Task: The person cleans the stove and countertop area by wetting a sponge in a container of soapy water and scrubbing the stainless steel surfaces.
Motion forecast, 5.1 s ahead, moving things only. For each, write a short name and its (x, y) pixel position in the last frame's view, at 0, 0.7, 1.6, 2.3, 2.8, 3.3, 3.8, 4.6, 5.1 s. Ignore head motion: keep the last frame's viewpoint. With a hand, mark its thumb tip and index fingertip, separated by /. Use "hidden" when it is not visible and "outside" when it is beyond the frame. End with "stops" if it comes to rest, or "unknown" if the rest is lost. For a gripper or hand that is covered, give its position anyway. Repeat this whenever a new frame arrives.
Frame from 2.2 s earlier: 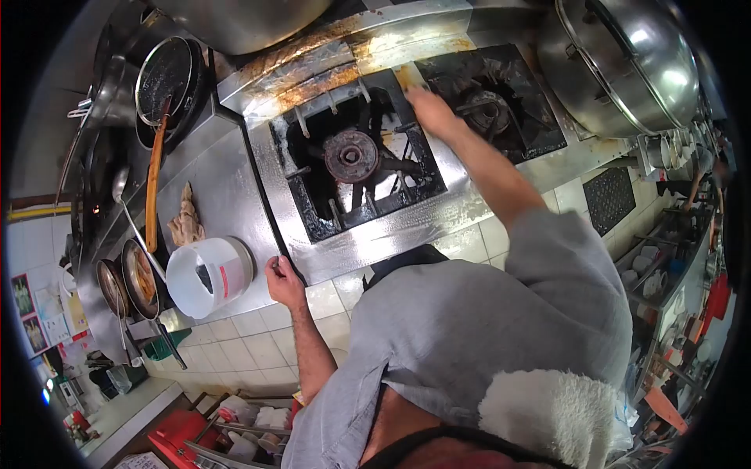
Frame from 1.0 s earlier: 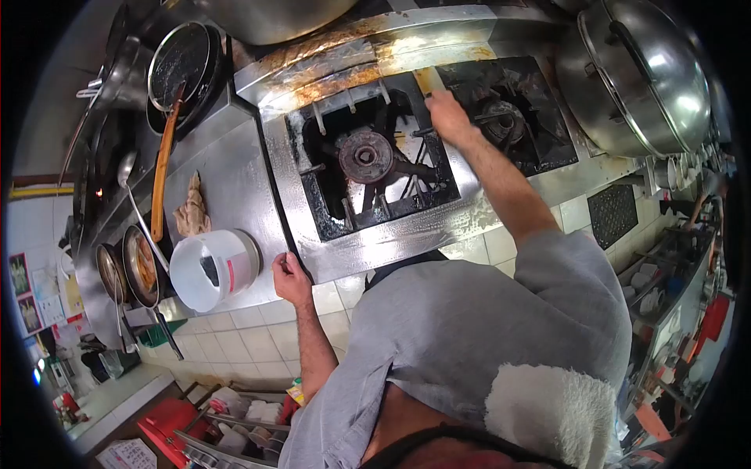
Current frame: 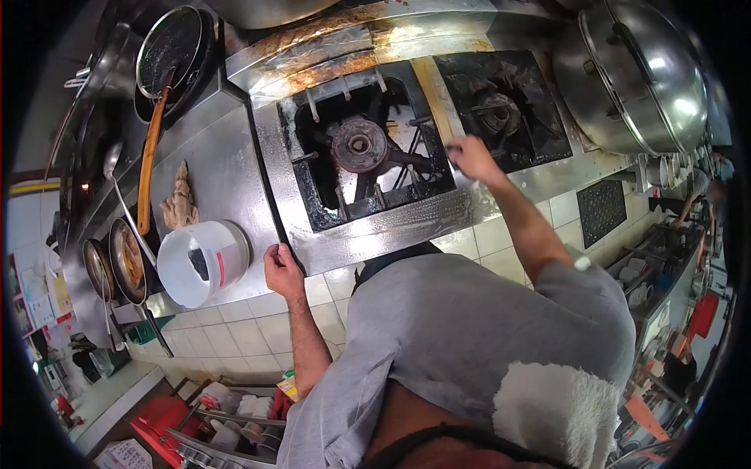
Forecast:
dark scouring sponge: (453, 149) (434, 70) (455, 156) (440, 87) (428, 79) (414, 56) (431, 94) (431, 94) (437, 110)
right hand: (454, 151)/(446, 143) (428, 56)/(427, 63) (455, 156)/(449, 151) (440, 91)/(437, 88) (428, 84)/(426, 80) (415, 59)/(412, 56) (431, 98)/(426, 91) (436, 102)/(427, 93) (442, 133)/(436, 119)

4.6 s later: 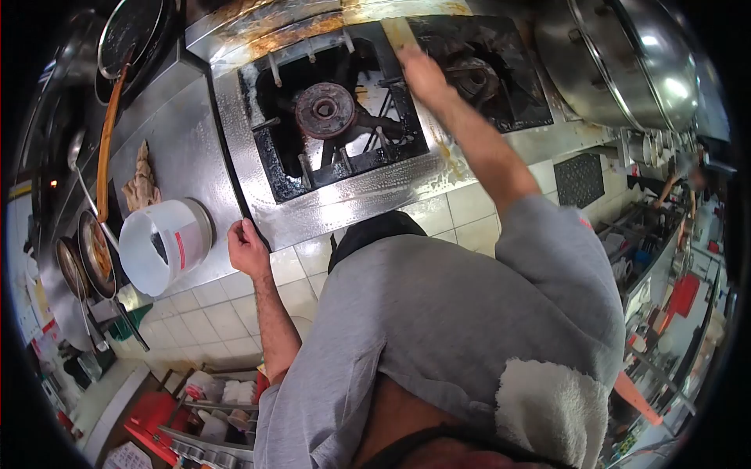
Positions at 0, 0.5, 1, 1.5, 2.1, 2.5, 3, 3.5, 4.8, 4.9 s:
dark scouring sponge: (402, 54) (409, 70) (481, 110) (536, 152) (553, 135) (584, 130) (610, 126) hidden hidden (615, 128)
left hand: (247, 220)/(243, 223) (252, 226)/(244, 226) (240, 271)/(223, 267) (346, 198)/(322, 192) (352, 173)/(318, 183) (356, 171)/(321, 181) (376, 160)/(344, 174) (395, 158)/(360, 176) stops
right hand: (407, 63)/(399, 53) (414, 94)/(408, 79) (460, 189)/(489, 146) (514, 168)/(528, 146) (538, 158)/(545, 135) (584, 135)/(593, 128) (606, 128)/(608, 121) (570, 144)/(574, 126) (599, 135)/(601, 124) (608, 131)/(611, 122)

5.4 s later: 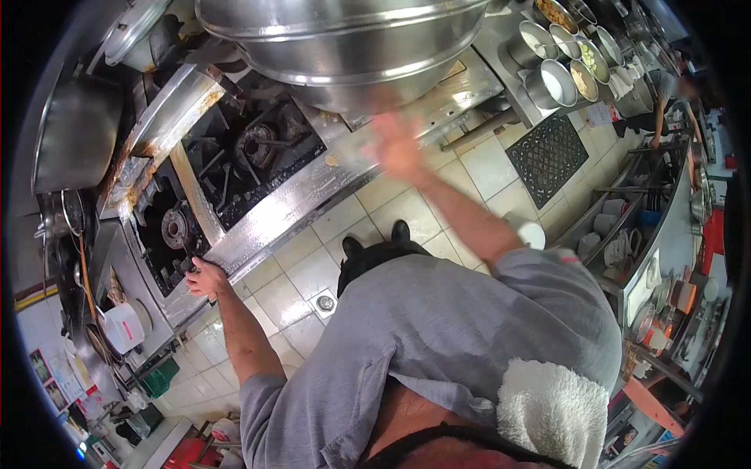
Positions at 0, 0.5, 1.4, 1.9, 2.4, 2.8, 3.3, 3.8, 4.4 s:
dark scouring sponge: hidden hidden hidden hidden hidden (340, 159) (397, 121) (451, 90) (437, 107)
right hand: (365, 149)/(377, 119) (399, 141)/(391, 111) (456, 110)/(445, 83) (451, 117)/(442, 83) (419, 142)/(399, 116) (349, 191)/(326, 169) (452, 108)/(446, 84) (422, 121)/(435, 89) (420, 103)/(454, 93)

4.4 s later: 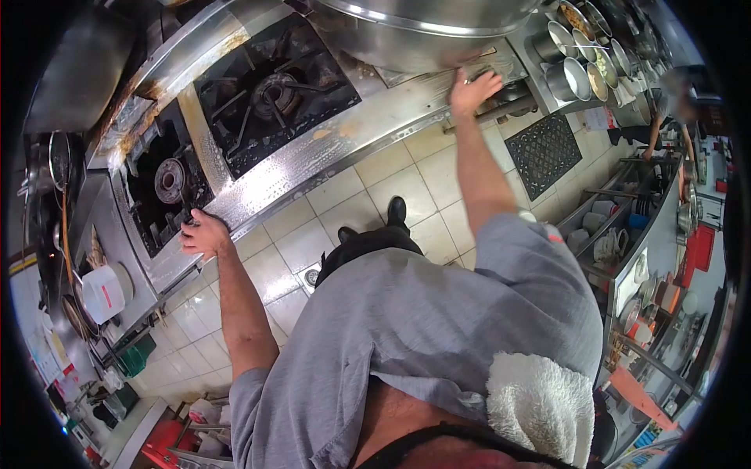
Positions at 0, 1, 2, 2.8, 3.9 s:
dark scouring sponge: (471, 80) (490, 76) hidden hidden (389, 91)
right hand: (455, 73)/(487, 70) (494, 66)/(502, 76) (447, 109)/(435, 81) (384, 134)/(372, 102) (391, 131)/(385, 93)

